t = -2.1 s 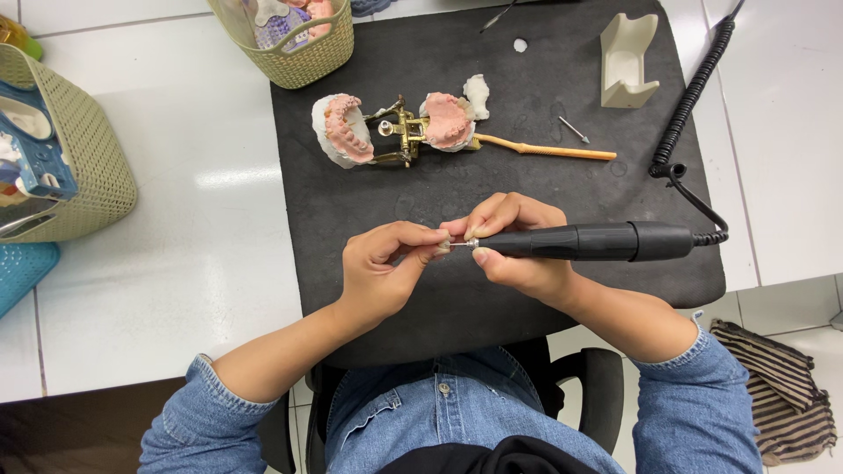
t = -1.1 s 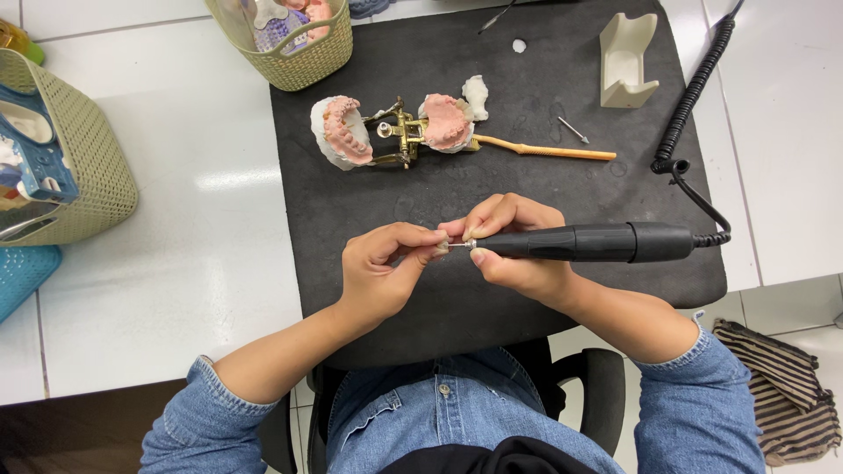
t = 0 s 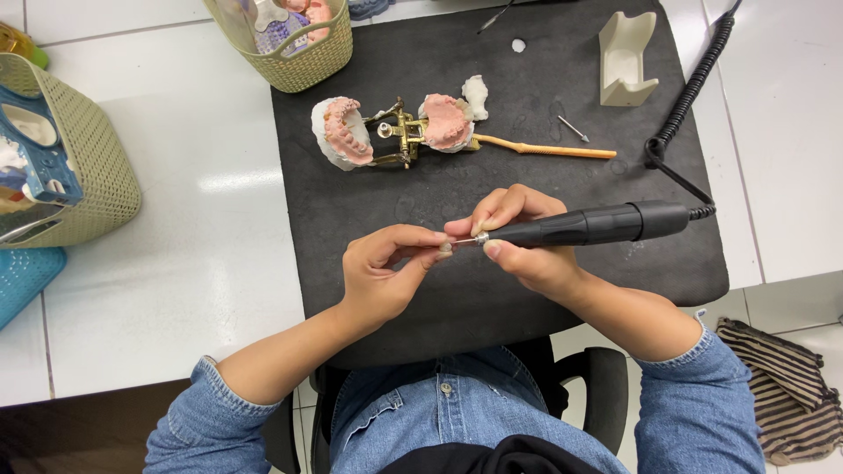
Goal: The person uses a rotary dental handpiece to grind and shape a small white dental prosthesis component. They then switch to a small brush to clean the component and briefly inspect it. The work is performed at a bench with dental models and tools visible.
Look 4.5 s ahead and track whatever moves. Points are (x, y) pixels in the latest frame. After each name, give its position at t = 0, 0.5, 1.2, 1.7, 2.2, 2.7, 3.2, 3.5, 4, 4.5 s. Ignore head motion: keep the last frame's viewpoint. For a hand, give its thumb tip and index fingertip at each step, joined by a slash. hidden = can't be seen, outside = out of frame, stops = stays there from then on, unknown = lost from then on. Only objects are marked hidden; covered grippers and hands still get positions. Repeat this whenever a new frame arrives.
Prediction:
black rotary dental handpiece: (586, 226) (596, 227) (594, 232) (581, 247) (575, 254) (574, 263) (572, 265) (573, 264) (571, 260) (575, 253)
left hand: (437, 252)/(439, 240) (434, 251)/(428, 237) (434, 250)/(430, 238) (440, 252)/(429, 246) stops
right hand: (487, 240)/(491, 229) (502, 235)/(506, 222) (496, 237)/(500, 224) (480, 250)/(489, 232) (473, 254)/(480, 236) (469, 260)/(479, 243) (466, 257)/(476, 242) (466, 257)/(478, 242) (468, 257)/(476, 242) (471, 252)/(480, 236)

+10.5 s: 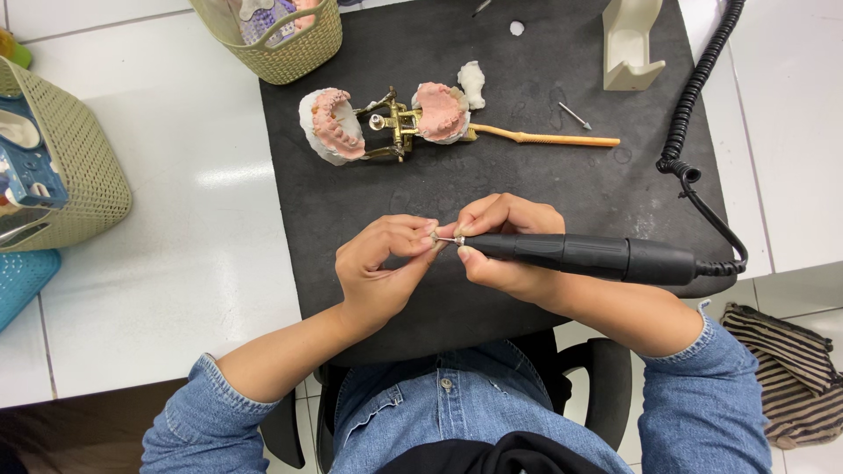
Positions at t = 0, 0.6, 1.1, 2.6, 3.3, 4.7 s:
black rotary dental handpiece: (572, 254) (576, 248) (572, 254) (656, 14) (642, 47) (642, 47)
small whitish dental crown: (433, 236) (432, 236) (433, 235) (443, 224) (375, 190) (386, 202)
yellow-orange toothbrush: (540, 138) (540, 138) (540, 138) (540, 138) (517, 177) (448, 270)
left hand: (437, 244)/(423, 247) (437, 244)/(424, 248) (438, 242)/(423, 248) (437, 235)/(442, 215) (368, 207)/(371, 180) (380, 210)/(382, 201)
right hand: (462, 250)/(473, 236) (465, 250)/(475, 235) (463, 251)/(473, 235) (624, 45)/(655, 87) (502, 172)/(500, 154) (459, 213)/(434, 196)

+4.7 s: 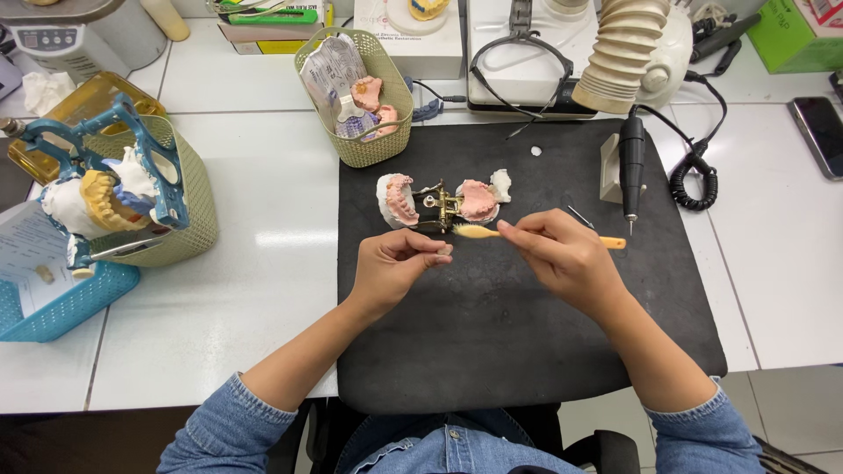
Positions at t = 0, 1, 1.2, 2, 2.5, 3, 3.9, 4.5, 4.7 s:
small whitish dental crown: (445, 249) (440, 241) (438, 240) (460, 256) (466, 261) (470, 262) (469, 262) (480, 273) (478, 265)
yellow-orange toothbrush: (540, 237) (522, 255) (535, 243) stops
white cotton wad: (501, 184) (501, 184) (504, 180) (501, 248) (501, 254) (500, 262) (502, 261) (510, 250) (517, 253)
left hand: (440, 255)/(443, 248) (436, 249)/(438, 237) (435, 249)/(436, 228) (455, 262)/(458, 250) (463, 266)/(463, 258) (465, 267)/(467, 259) (466, 265)/(471, 260) (472, 272)/(478, 267) (468, 267)/(478, 254)
right hand: (508, 253)/(494, 236) (516, 243)/(523, 237) (511, 209)/(512, 197) (497, 252)/(501, 238) (481, 260)/(490, 250) (483, 264)/(495, 258) (485, 261)/(501, 259) (495, 254)/(513, 249) (503, 254)/(520, 248)

